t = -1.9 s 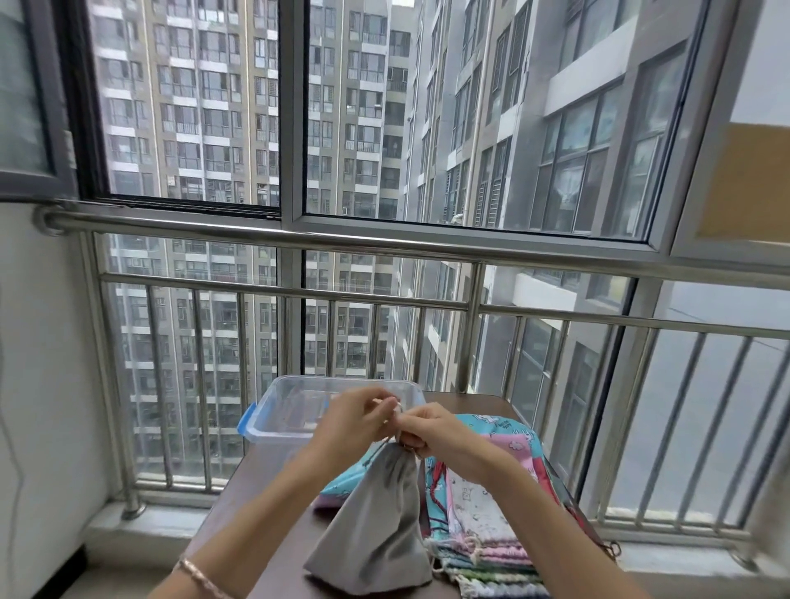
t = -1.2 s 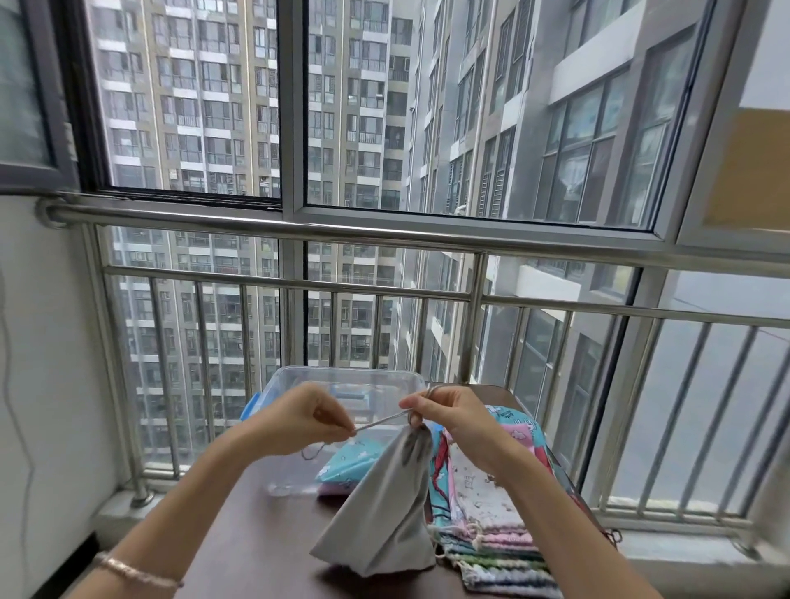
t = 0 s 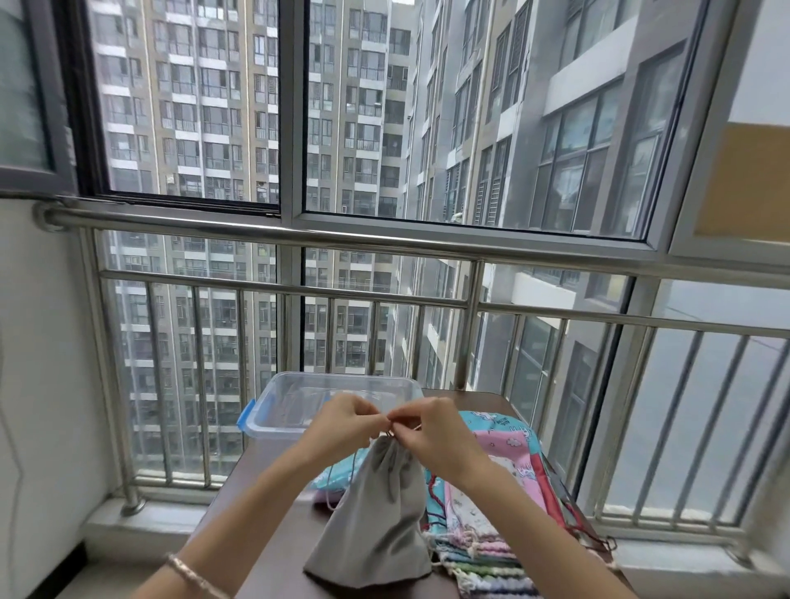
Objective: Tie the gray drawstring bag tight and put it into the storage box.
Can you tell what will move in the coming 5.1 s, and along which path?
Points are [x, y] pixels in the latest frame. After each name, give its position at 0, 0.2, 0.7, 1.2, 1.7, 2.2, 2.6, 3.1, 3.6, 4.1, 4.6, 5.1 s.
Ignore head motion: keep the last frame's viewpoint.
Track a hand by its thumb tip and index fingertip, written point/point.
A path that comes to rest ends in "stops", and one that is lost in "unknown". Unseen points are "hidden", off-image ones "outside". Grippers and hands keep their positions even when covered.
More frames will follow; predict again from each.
left hand: [391, 425]/[390, 436] [388, 420]/[383, 435] [388, 415]/[385, 434] [390, 417]/[385, 429] [380, 421]/[375, 423] [390, 439]/[386, 441] [391, 433]/[397, 423] [396, 444]/[380, 438] [398, 450]/[383, 437] [402, 434]/[398, 448] [401, 436]/[403, 452] [371, 464]/[371, 480]
right hand: [394, 423]/[377, 417] [388, 424]/[382, 427] [390, 427]/[384, 425] [385, 418]/[387, 423] [395, 420]/[402, 446] [385, 453]/[394, 464] [389, 452]/[387, 458] [399, 459]/[394, 437] [384, 447]/[387, 453] [399, 442]/[394, 447] [390, 438]/[395, 443] [422, 451]/[426, 457]

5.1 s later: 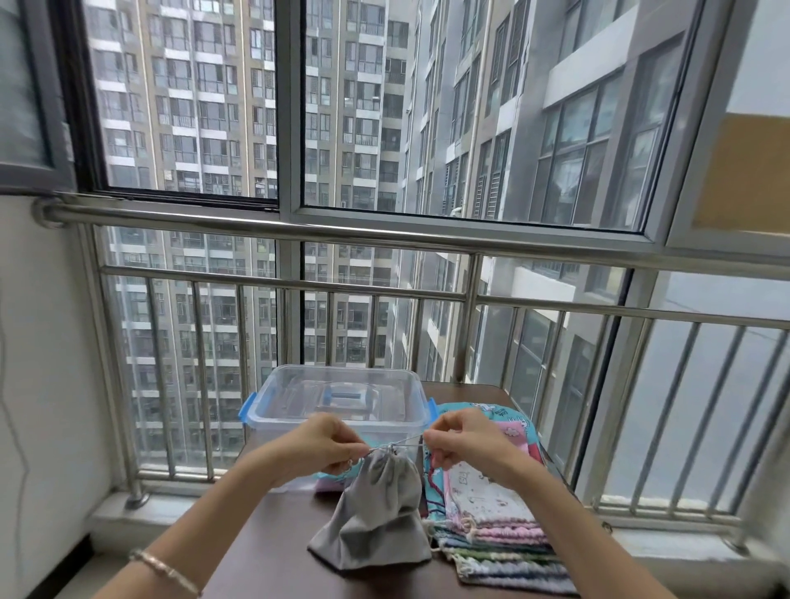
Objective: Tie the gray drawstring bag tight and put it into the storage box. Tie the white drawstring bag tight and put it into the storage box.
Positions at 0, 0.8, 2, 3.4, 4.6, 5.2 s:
gray drawstring bag: [375, 516] [387, 364] [348, 459] [338, 475] stops
white patterned drawstring bag: [480, 495] [480, 495] [480, 495] [521, 507] [398, 524] [389, 547]
left hand: [370, 452]/[370, 468] [367, 398]/[384, 398] [322, 442]/[311, 443] [471, 525]/[466, 510] [300, 422]/[306, 438] [393, 391]/[398, 409]
right hand: [420, 439]/[425, 445] [431, 305]/[420, 292] [386, 427]/[393, 430] [538, 535]/[536, 536] [482, 448]/[492, 468] [375, 443]/[364, 452]

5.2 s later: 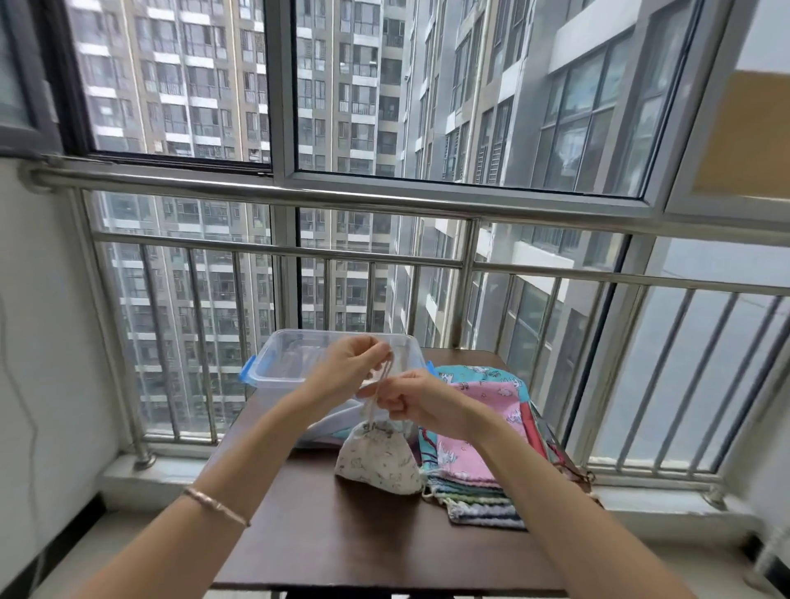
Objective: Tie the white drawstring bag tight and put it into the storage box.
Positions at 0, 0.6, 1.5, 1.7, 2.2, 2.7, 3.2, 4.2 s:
white patterned drawstring bag: [378, 459] [377, 463] [379, 452] [382, 462] [374, 474] [381, 467] [378, 475] [373, 480]
left hand: [387, 347]/[392, 363] [385, 407]/[383, 411] [361, 410]/[359, 413] [336, 414]/[335, 416] [390, 395]/[390, 379] [355, 426]/[360, 428] [394, 418]/[386, 427] [385, 410]/[382, 418]
right hand: [370, 395]/[360, 404] [386, 406]/[397, 391] [416, 370]/[412, 380] [414, 381]/[413, 394] [370, 409]/[383, 433] [384, 403]/[387, 416] [384, 421]/[398, 402] [384, 412]/[392, 408]

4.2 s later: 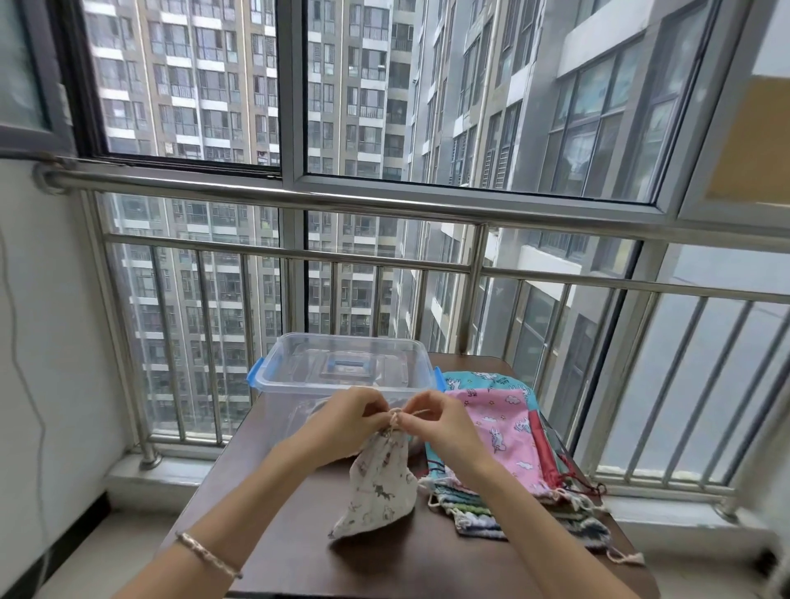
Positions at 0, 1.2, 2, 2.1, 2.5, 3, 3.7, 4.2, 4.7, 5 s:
left hand: [393, 417]/[389, 426] [383, 419]/[386, 418] [393, 425]/[384, 398] [397, 430]/[396, 397] [397, 428]/[385, 411] [387, 428]/[390, 429] [394, 422]/[381, 432] [382, 420]/[387, 422] [384, 426]/[394, 427] [380, 432]/[392, 429]
right hand: [393, 419]/[400, 415] [386, 427]/[386, 427] [389, 431]/[389, 429] [388, 430]/[387, 426] [394, 443]/[383, 434] [391, 428]/[379, 432] [381, 431]/[369, 436] [380, 416]/[384, 412] [397, 417]/[398, 426] [400, 423]/[404, 425]

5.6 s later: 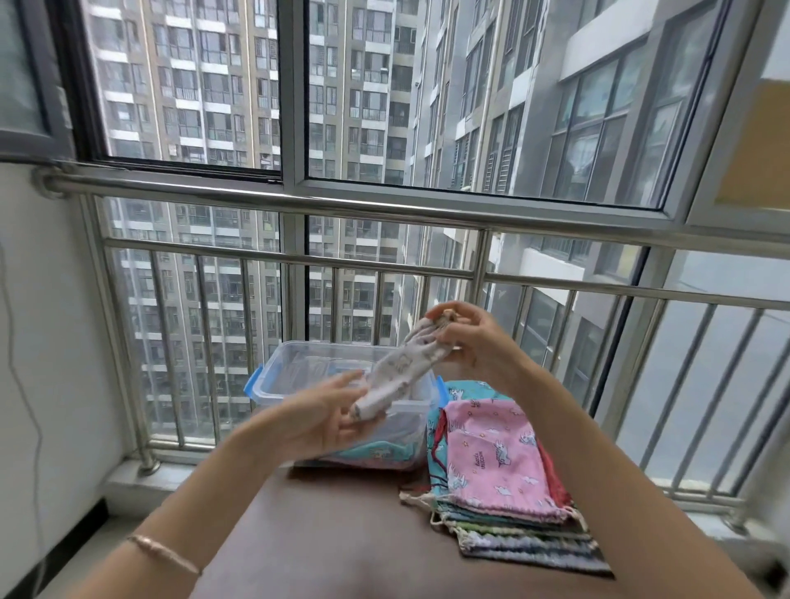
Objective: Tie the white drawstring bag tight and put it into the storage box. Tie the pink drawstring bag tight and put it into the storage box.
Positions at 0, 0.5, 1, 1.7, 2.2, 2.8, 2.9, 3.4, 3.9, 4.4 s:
white patterned drawstring bag: [400, 368] [357, 398] [352, 420] [345, 429] stops
pink unicorn drawstring bag: [496, 459] [496, 459] [496, 459] [496, 459] [503, 443] [464, 413] [438, 414] [402, 451] [405, 465] [405, 460]
left hand: [372, 395]/[382, 379] [323, 410]/[337, 411] [321, 439]/[322, 439] [458, 410]/[452, 417] [454, 464]/[453, 468] [414, 330]/[415, 334] [389, 330]/[392, 334] [283, 347]/[285, 360] [395, 291]/[408, 297] [426, 316]/[404, 336]
right hand: [435, 345]/[426, 325] [392, 398]/[389, 403] [382, 402]/[380, 400] [486, 441]/[485, 448] [553, 462]/[547, 478] [524, 325]/[512, 317] [501, 331]/[490, 323] [512, 379]/[517, 391] [417, 327]/[401, 323] [413, 343]/[402, 351]

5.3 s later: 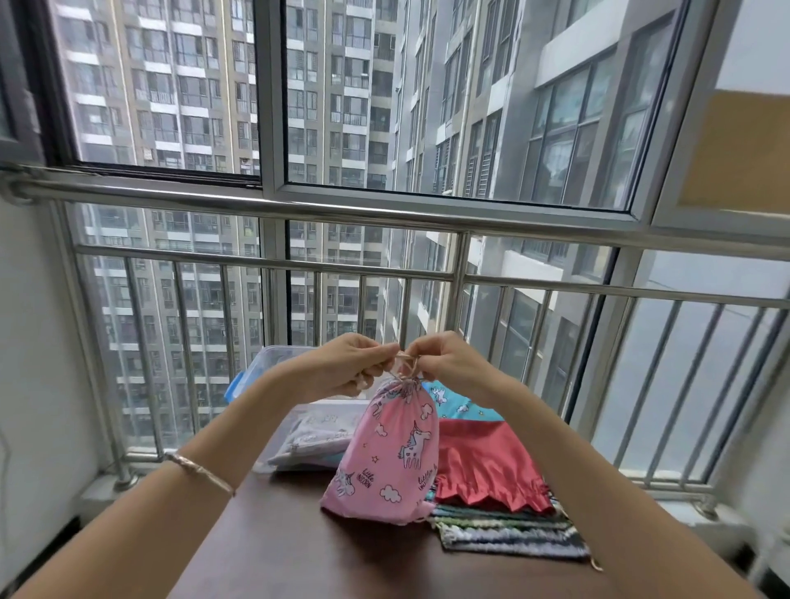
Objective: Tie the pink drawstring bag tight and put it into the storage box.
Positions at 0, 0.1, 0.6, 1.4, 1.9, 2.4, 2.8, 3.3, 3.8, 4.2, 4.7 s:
left hand: [399, 349]/[394, 376] [399, 351]/[398, 373] [413, 367]/[407, 377] [410, 375]/[407, 376] [393, 366]/[391, 363] [359, 364]/[368, 380] [341, 342]/[352, 361] [424, 363]/[431, 378] [397, 317]/[406, 334] [376, 322]/[389, 335] [381, 317]/[380, 326]
right hand: [418, 367]/[403, 374] [415, 366]/[404, 371] [419, 349]/[409, 359] [419, 348]/[409, 341] [402, 362]/[392, 351] [489, 300]/[486, 326] [464, 322]/[469, 344] [398, 301]/[407, 308] [400, 373]/[395, 375] [414, 341]/[410, 338] [394, 358]/[389, 351]

